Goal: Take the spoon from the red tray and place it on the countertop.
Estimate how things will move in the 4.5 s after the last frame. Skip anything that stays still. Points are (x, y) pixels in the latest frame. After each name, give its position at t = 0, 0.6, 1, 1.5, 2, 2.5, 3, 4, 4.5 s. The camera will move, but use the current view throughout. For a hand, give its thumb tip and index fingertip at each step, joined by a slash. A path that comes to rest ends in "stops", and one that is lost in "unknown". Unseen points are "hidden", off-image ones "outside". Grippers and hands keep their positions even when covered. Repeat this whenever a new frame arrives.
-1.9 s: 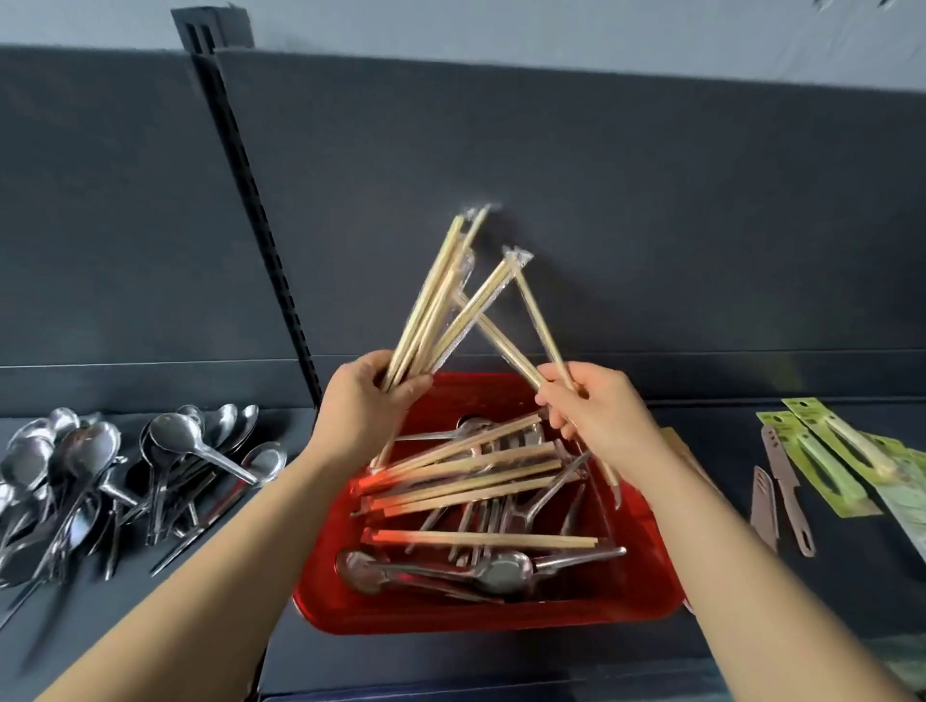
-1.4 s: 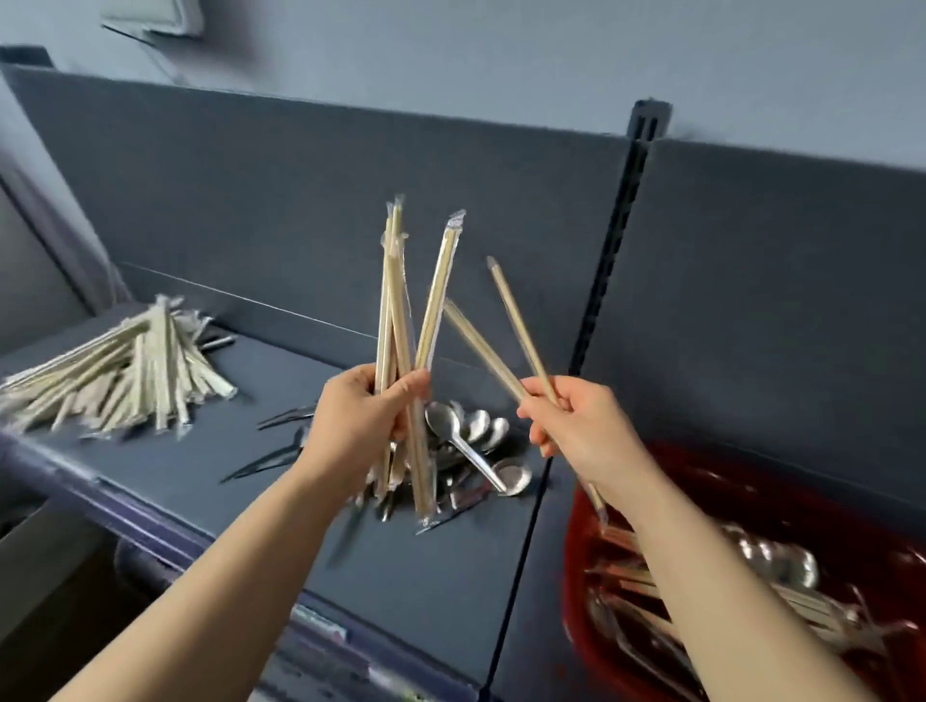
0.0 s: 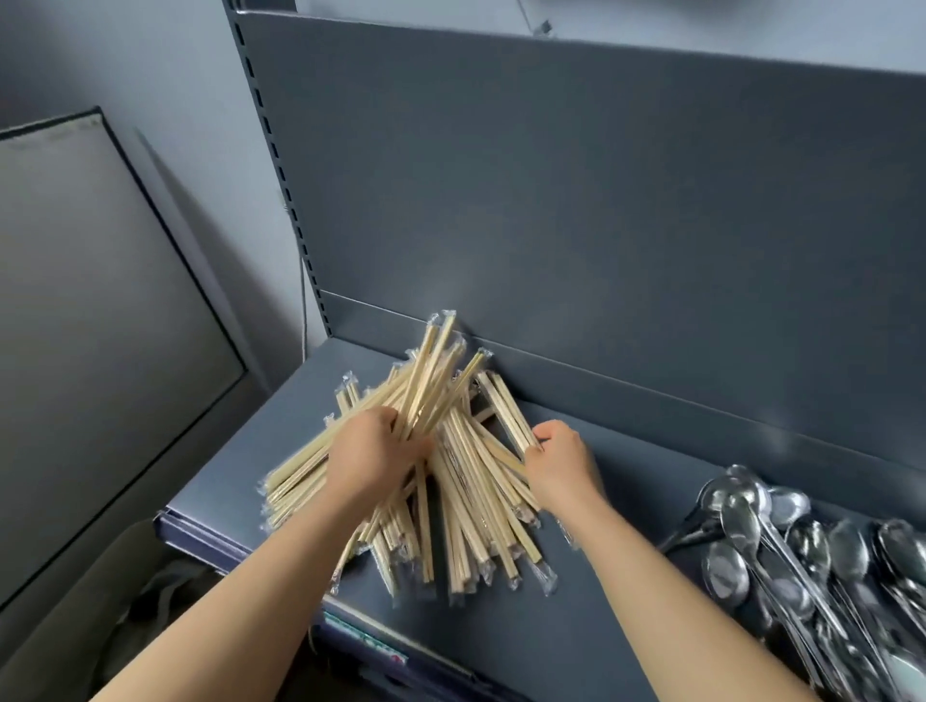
bunch of wrapped chopsticks: (409, 415) (390, 445) (399, 450) hidden hidden hidden hidden hidden hidden
small bunch of wrapped chopsticks: (527, 446) (502, 475) hidden hidden hidden hidden hidden hidden hidden
left hand: (440, 431)/(402, 445) (423, 433)/(393, 432) (577, 514)/(552, 479) outside outside outside outside outside outside
right hand: (538, 446)/(530, 435) (512, 474)/(518, 482) (686, 576)/(700, 536) outside outside outside outside outside outside

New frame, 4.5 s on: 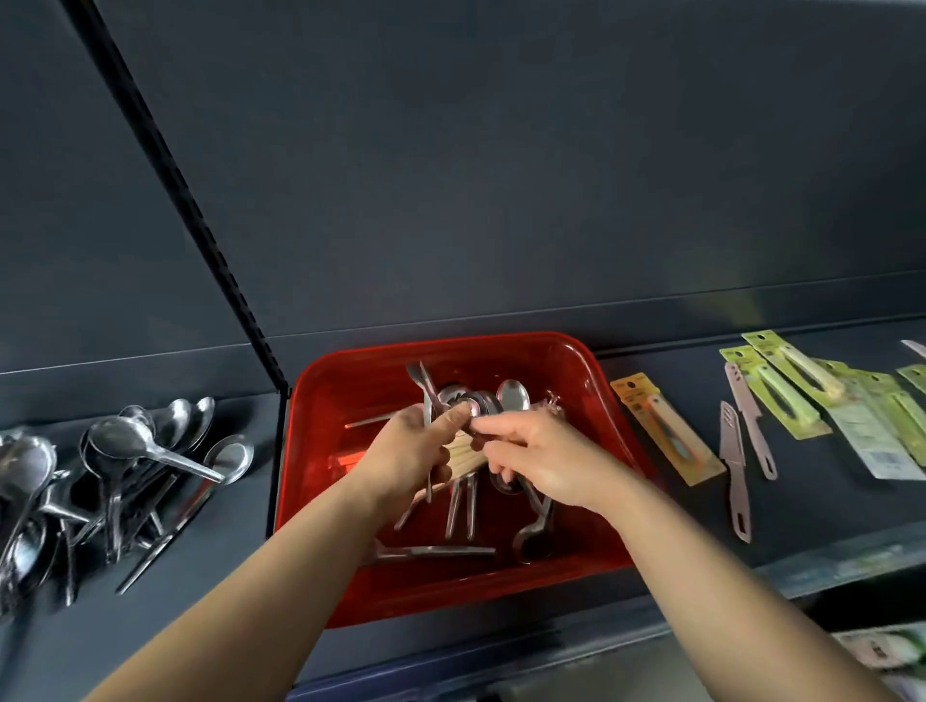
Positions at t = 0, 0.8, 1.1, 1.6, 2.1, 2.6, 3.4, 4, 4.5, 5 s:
bunch of metal spoons: (430, 420) (422, 462) (439, 491) (428, 499) (281, 413) outside hidden hidden hidden hidden
bunch of metal spoons: (506, 463) (531, 469) (544, 463) (561, 466) (434, 382) (174, 443) (155, 465) stops
bunch of wrapped chopsticks: (451, 449) (451, 449) (451, 449) (451, 449) (451, 449) (451, 449) (451, 449) (441, 442) (416, 410) (431, 404)
small bunch of wrapped chopsticks: (463, 466) (463, 466) (463, 466) (463, 466) (463, 466) (463, 466) (463, 466) (447, 479) (451, 476) (459, 475)
left hand: (466, 402)/(466, 422) (424, 539)/(414, 498) (434, 561)/(431, 508) (446, 527)/(435, 504) (317, 390)/(282, 400) (21, 462)/outside (34, 444)/(27, 442) (410, 469)/(411, 431) (390, 452)/(387, 459) (434, 467)/(413, 450)
right hand: (487, 442)/(460, 416) (538, 477)/(527, 462) (584, 468)/(557, 465) (603, 452)/(584, 459) (486, 383)/(464, 390) (212, 444)/(187, 452) (159, 461)/(175, 440) (502, 466)/(493, 439) (500, 457)/(481, 439) (517, 459)/(502, 462)

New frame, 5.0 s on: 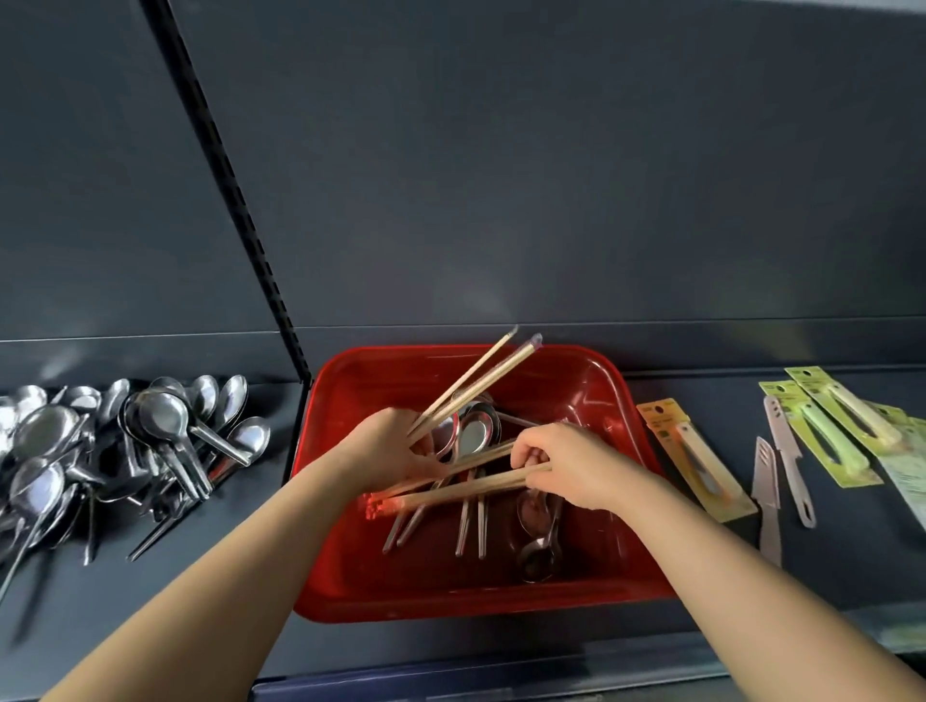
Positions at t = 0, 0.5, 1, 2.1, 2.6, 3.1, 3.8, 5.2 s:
bunch of wrapped chopsticks: (449, 408) (419, 383) outside outside outside outside hidden hidden
small bunch of wrapped chopsticks: (470, 483) (475, 458) (179, 378) outside outside outside stops
left hand: (446, 473)/(427, 454) (407, 436)/(400, 432) outside outside outside outside (94, 589)/(123, 549) (462, 463)/(445, 454)
right hand: (532, 474)/(515, 475) (519, 450)/(509, 454) (211, 415)/(186, 399) outside outside outside (308, 701)/(359, 650) (485, 447)/(487, 445)

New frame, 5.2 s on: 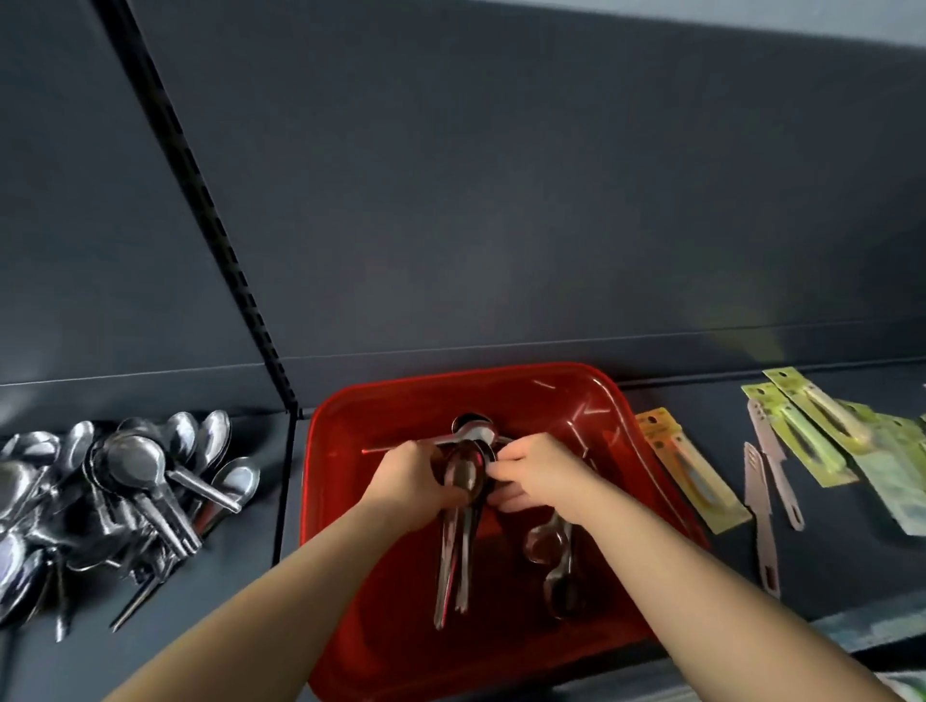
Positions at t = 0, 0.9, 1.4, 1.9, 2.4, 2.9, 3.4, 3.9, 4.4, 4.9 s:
bunch of metal spoons: (457, 514) (422, 491) (431, 500) (434, 500) (429, 525) (395, 517) (150, 510) outside outside hidden
bunch of metal spoons: (499, 440) (509, 437) (555, 431) (549, 506) (560, 514) (556, 515) (369, 437) (116, 495) (97, 499) (22, 534)
left hand: (467, 491)/(448, 482) (439, 436)/(419, 437) (439, 457)/(425, 452) (448, 465)/(448, 467) (434, 478)/(437, 480) (401, 461)/(399, 470) (154, 441)/(167, 456) (18, 448)/outside (27, 474)/(5, 459) outside
right hand: (488, 472)/(488, 468) (525, 445)/(520, 442) (569, 449)/(561, 447) (579, 522)/(562, 512) (587, 525)/(569, 514) (558, 529)/(572, 523) (361, 439)/(394, 450) (158, 477)/(171, 485) (126, 496)/(145, 470) outside

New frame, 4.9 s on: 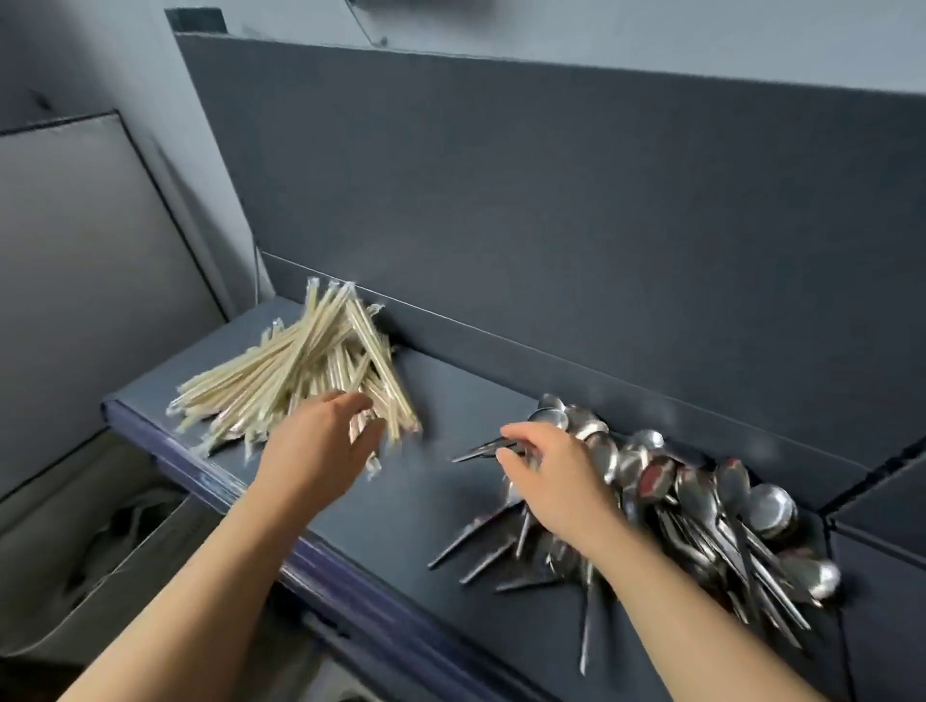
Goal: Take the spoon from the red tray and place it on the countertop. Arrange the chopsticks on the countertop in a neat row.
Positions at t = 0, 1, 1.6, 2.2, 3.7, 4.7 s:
bundle of wrapped chopsticks: hidden (278, 339) (266, 336) (269, 339) (313, 300) (422, 296)
small bunch of wrapped chopsticks: hidden (379, 385) (384, 374) (369, 377) (382, 331) (446, 300)
left hand: (383, 416)/(374, 403) (284, 346)/(263, 352) (276, 337)/(259, 347) (276, 353)/(249, 348) (328, 295)/(332, 309) (430, 302)/(445, 306)
right hand: (501, 450)/(499, 428) (383, 382)/(382, 385) (375, 377)/(379, 382) (356, 382)/(367, 387) (371, 334)/(370, 328) (423, 314)/(423, 294)

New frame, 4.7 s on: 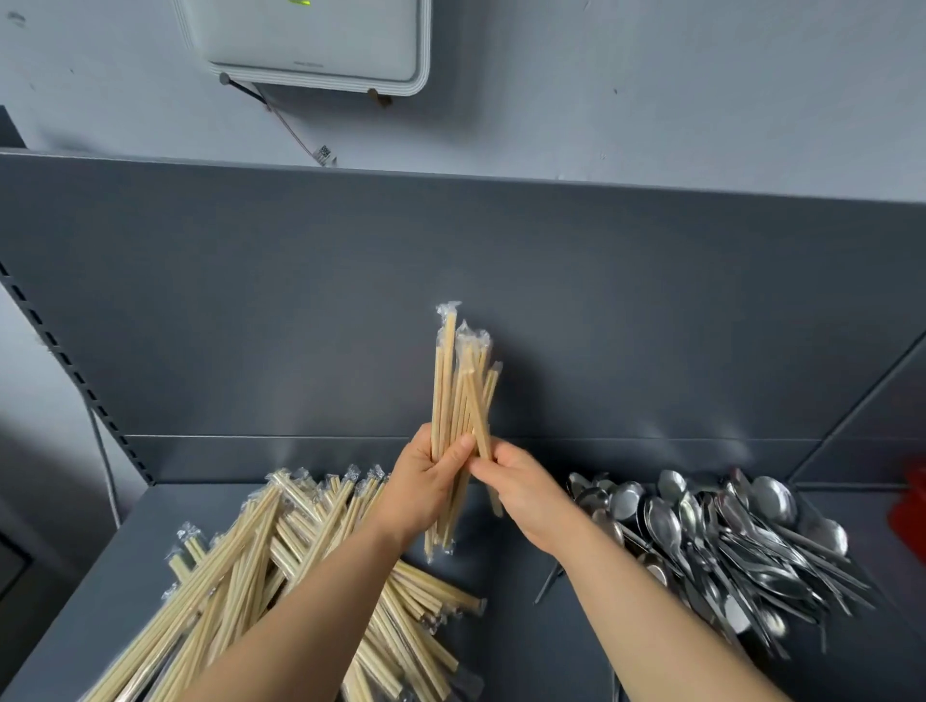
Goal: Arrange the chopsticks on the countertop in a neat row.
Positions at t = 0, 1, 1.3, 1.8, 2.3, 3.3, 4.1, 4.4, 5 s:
bundle of wrapped chopsticks: (449, 431) (430, 445) (312, 435) (195, 619) (124, 611) (150, 580) (418, 408) (427, 433) (426, 432)
small bunch of wrapped chopsticks: hidden hidden hidden (330, 587) (360, 596) (339, 571) (472, 416) (480, 439) (460, 435)
left hand: (471, 437)/(475, 433) (456, 432)/(457, 426) (327, 399)/(343, 414) (263, 593)/(223, 590) (185, 578)/(167, 590) (197, 541)/(193, 541) (447, 405)/(454, 382) (455, 430)/(457, 412) (449, 426)/(451, 406)
right hand: (462, 453)/(445, 428) (428, 459)/(409, 442) (395, 490)/(374, 485) (303, 574)/(338, 596) (346, 539)/(344, 552) (315, 535)/(311, 547) (448, 409)/(445, 381) (455, 441)/(453, 417) (440, 449)/(438, 421)

